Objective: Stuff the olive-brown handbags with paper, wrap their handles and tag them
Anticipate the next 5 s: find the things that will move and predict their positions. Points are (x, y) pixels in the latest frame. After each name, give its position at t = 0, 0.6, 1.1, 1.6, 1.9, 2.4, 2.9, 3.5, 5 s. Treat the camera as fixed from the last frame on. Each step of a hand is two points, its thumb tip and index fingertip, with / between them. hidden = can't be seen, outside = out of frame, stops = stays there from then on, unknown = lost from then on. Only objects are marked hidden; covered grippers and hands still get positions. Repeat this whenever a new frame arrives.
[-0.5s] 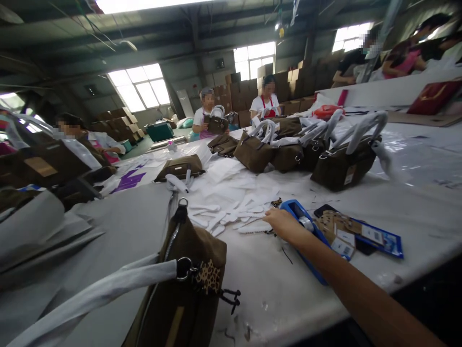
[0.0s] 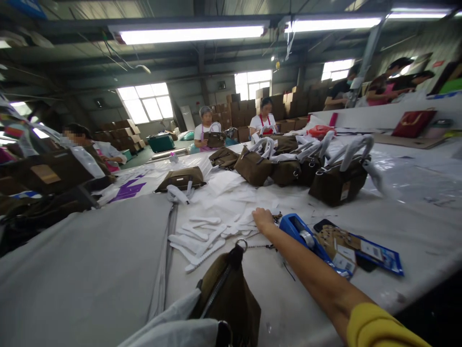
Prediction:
olive-brown handbag with charm: hidden (226, 299) (239, 345) outside outside (230, 328) (231, 319) outside outside
white serrated plastic strap: hidden (300, 180) (301, 279) (267, 309) (248, 317) (240, 284) (229, 269) (257, 269) (224, 277)
right hand: (250, 220)/(252, 215) (291, 184)/(283, 182) (327, 299)/(345, 301) (340, 301)/(322, 274) outside (258, 308)/(247, 291) (239, 300)/(233, 278) (278, 318)/(257, 285) (265, 311)/(247, 321)

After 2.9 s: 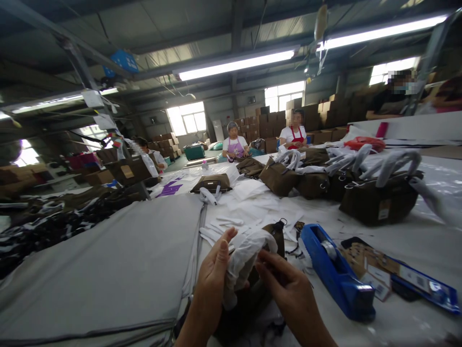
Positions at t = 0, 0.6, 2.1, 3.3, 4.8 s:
olive-brown handbag with charm: (249, 280) (252, 298) (252, 300) (240, 282) (231, 279)
white serrated plastic strap: (249, 251) (270, 247) (247, 247) (199, 269) (208, 284)
left hand: (231, 239)/(235, 231) (249, 236)/(251, 234) (232, 227)/(228, 217) (208, 288)/(204, 270) (267, 309)/(271, 311)
right hand: (256, 265)/(252, 254) (279, 259)/(268, 245) (273, 267)/(260, 267) (286, 252)/(282, 252) (274, 325)/(269, 305)

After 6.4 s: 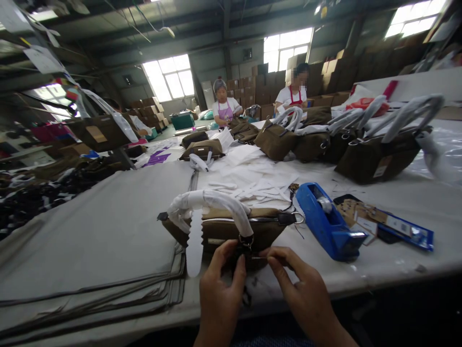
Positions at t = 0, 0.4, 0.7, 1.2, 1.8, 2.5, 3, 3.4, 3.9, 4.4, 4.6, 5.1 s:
thin black tag string: (257, 256) (260, 251) (259, 250) (257, 249) (253, 251) (249, 244) (270, 247) (276, 250) (269, 259) (265, 254) (265, 255) (264, 260)
left hand: (242, 257)/(238, 243) (243, 258)/(239, 244) (240, 256)/(238, 245) (242, 256)/(240, 246) (244, 263)/(246, 252) (237, 249)/(243, 247) (225, 248)/(230, 247) (252, 258)/(258, 255) (261, 260)/(264, 259) (260, 260)/(262, 251) (260, 261)/(262, 250) (258, 260)/(262, 263)
right hand: (270, 260)/(265, 258) (272, 253)/(269, 252) (271, 252)/(268, 251) (267, 252)/(263, 251) (264, 255)/(260, 251) (261, 248)/(253, 244) (302, 253)/(296, 255) (308, 248)/(298, 237) (275, 255)/(274, 256) (271, 258)/(267, 255) (269, 257)/(269, 254) (269, 259)/(268, 265)

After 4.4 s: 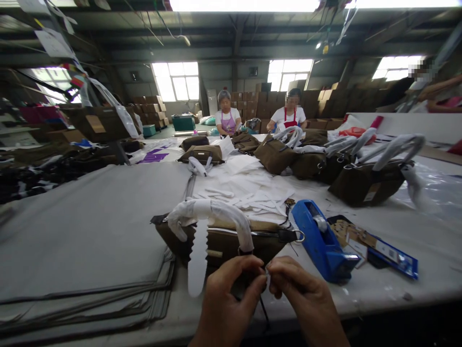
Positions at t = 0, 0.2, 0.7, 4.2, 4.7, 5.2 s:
white wrapping paper sheet: hidden hidden hidden (236, 163) (238, 160) (318, 206)
left hand: (259, 277)/(263, 268) (259, 278)/(263, 266) (257, 276)/(263, 280) unknown
right hand: (271, 276)/(268, 272) (269, 274)/(269, 270) (269, 276)/(268, 283) (239, 168)/(239, 163) (241, 162)/(244, 162) (340, 185)/(332, 181)

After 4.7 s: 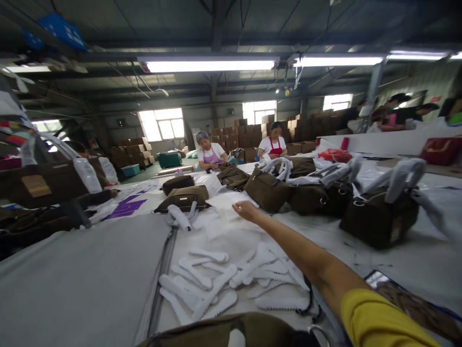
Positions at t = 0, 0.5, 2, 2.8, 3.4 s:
white wrapping paper sheet: (227, 205) outside hidden hidden outside
right hand: (232, 207)/(234, 207) outside/(403, 282) outside outside outside

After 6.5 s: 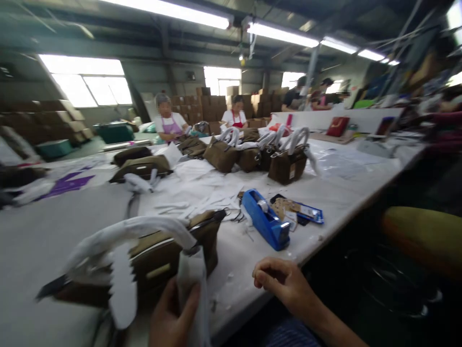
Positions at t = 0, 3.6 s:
right hand: (253, 274)/(253, 284) (284, 206)/(279, 211)

